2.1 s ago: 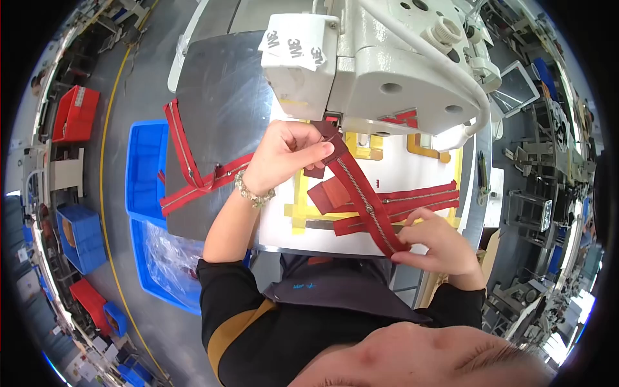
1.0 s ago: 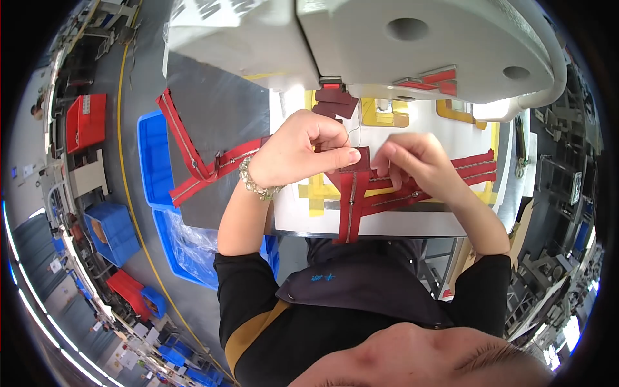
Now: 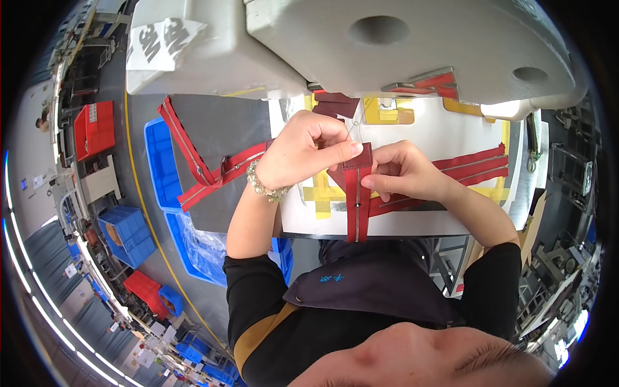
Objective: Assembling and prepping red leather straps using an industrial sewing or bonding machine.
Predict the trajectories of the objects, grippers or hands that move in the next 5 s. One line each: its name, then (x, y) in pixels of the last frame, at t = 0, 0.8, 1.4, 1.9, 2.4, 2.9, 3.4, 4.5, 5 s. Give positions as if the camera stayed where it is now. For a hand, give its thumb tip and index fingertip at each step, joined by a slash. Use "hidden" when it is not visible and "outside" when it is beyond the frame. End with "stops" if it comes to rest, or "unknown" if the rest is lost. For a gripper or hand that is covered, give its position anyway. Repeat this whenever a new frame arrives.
red zipper with leather end tab: (358, 194) (357, 194) (357, 195) (357, 195) (358, 199) (317, 201) (298, 185) stops
small maroon leather piece: (359, 169) (359, 169) (359, 169) (359, 169) (359, 169) (359, 169) (366, 176) (417, 175) (407, 162)
left hand: (359, 147)/(334, 161) (354, 131)/(344, 146) (357, 130)/(346, 145) (360, 127)/(346, 144) (359, 141)/(348, 145) (330, 134)/(329, 141) (352, 189)/(373, 170) (402, 194)/(406, 187) (402, 167)/(395, 160)

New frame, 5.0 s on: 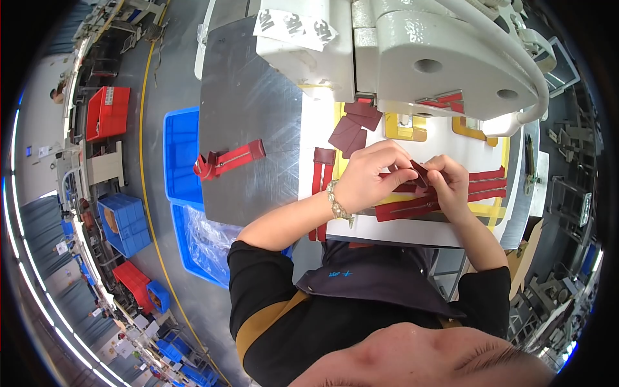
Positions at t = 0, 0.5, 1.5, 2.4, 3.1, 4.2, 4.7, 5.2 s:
small maroon leather piece: (419, 173) (407, 159) (407, 155) (407, 156) (408, 158) (407, 157) (408, 162) (404, 168)
left hand: (414, 178)/(408, 170) (399, 167)/(392, 162) (398, 159)/(389, 157) (402, 160)/(392, 162) (403, 160)/(385, 164) (404, 172)/(396, 173) (399, 162)/(389, 167) (397, 165)/(381, 165)
right hand: (420, 174)/(421, 172) (408, 172)/(408, 164) (406, 165)/(406, 163) unknown

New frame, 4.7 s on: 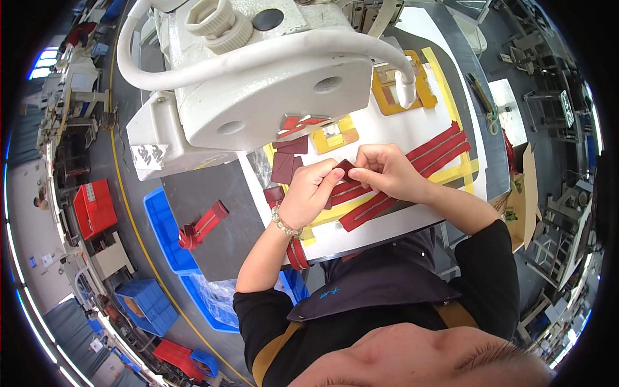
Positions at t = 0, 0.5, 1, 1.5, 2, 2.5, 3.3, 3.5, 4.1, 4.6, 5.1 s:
small maroon leather piece: (345, 169) (345, 176) (330, 132) stops
leafy twig with fruit: hidden hidden hidden hidden hidden hidden hidden (484, 218) (514, 206) stops
left hand: (341, 171)/(336, 179) (341, 174)/(329, 180) (335, 166)/(328, 144) (348, 175)/(337, 142) (342, 171)/(335, 141) (340, 171)/(335, 144) (329, 167)/(333, 150) (330, 165)/(332, 153) (312, 163)/(314, 151) (300, 170)/(301, 156) (302, 170)/(304, 156)
right hand: (351, 175)/(362, 178) (354, 178)/(366, 179) (332, 127)/(344, 134) (334, 127)/(346, 133) (344, 130)/(353, 129) (363, 141)/(345, 131) (375, 129)/(367, 126) (427, 130)/(421, 125) (519, 207)/(518, 207) (520, 172)/(519, 172) (507, 158)/(509, 159)

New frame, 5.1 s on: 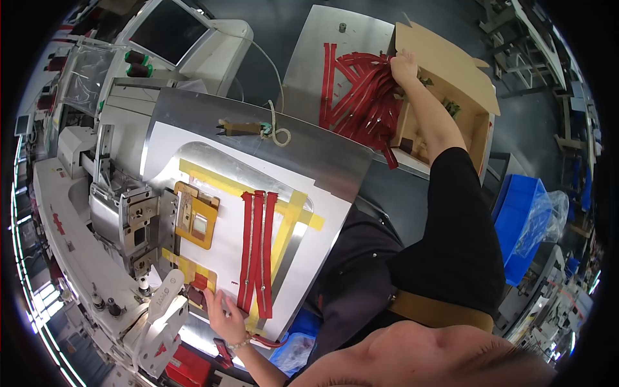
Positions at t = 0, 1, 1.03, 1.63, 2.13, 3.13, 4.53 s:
red zipper strip: hidden (243, 238) (239, 242) (234, 257) (226, 260) (217, 237) (214, 240)
red zipper strip: hidden (252, 239) (247, 244) (242, 258) (234, 262) (237, 244) (237, 244)
left hand: (225, 299)/(218, 292) (244, 290)/(213, 280) (242, 287)/(210, 277) (241, 289)/(222, 276) (227, 289)/(223, 286) (246, 283)/(233, 276) (246, 284)/(235, 279)
right hand: (392, 64)/(396, 62) (251, 201)/(241, 206) (246, 220)/(237, 223) (242, 249)/(239, 251) (239, 262)/(234, 257) (208, 217)/(220, 211) (213, 210)/(218, 204)

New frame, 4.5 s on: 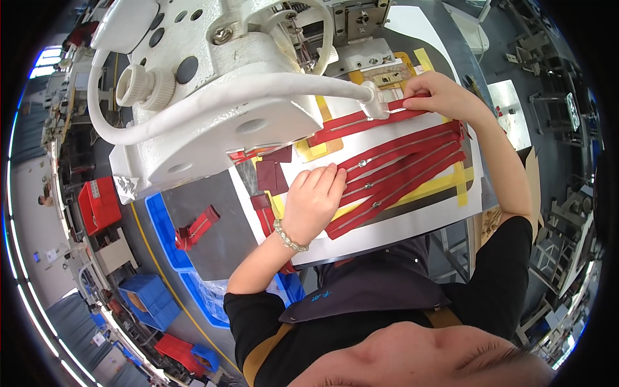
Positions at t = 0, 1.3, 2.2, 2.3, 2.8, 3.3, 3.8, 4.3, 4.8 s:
red zipper strip: (362, 121) (521, 278) hidden hidden hidden hidden hidden hidden hidden
red zipper strip: (395, 150) (395, 150) (395, 150) (395, 150) (377, 156) (382, 145) (377, 110) stops
left hand: (340, 184)/(343, 170) (315, 175)/(307, 172) (312, 186)/(313, 166) (312, 189)/(316, 161) (320, 183)/(323, 168) (319, 176)/(322, 168) (338, 170)/(331, 148) (348, 180)/(334, 144) (351, 182)/(333, 144)
right hand: (406, 105)/(413, 107) (527, 275)/(527, 274) (546, 219)/(548, 214) (542, 189)/(544, 181) (389, 152)/(380, 135) (399, 142)/(403, 134) (409, 120)/(391, 106) (401, 129)/(391, 104) (423, 123)/(423, 93)

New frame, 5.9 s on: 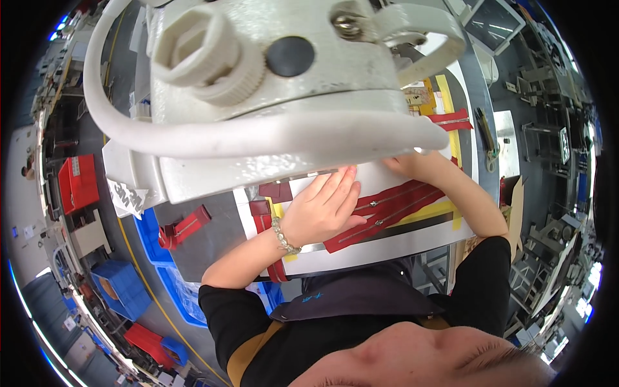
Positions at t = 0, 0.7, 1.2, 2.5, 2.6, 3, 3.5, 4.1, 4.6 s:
red zipper strip: (450, 121) (454, 121) hidden hidden hidden hidden hidden (446, 123) (435, 130)
right hand: (376, 149)/(363, 138) (376, 160)/(360, 143) (380, 164)/(364, 143) (382, 157)/(363, 142) (382, 157)/(362, 141) (377, 160)/(359, 143) (385, 161)/(371, 141) (376, 161)/(360, 146) (369, 167)/(353, 155)

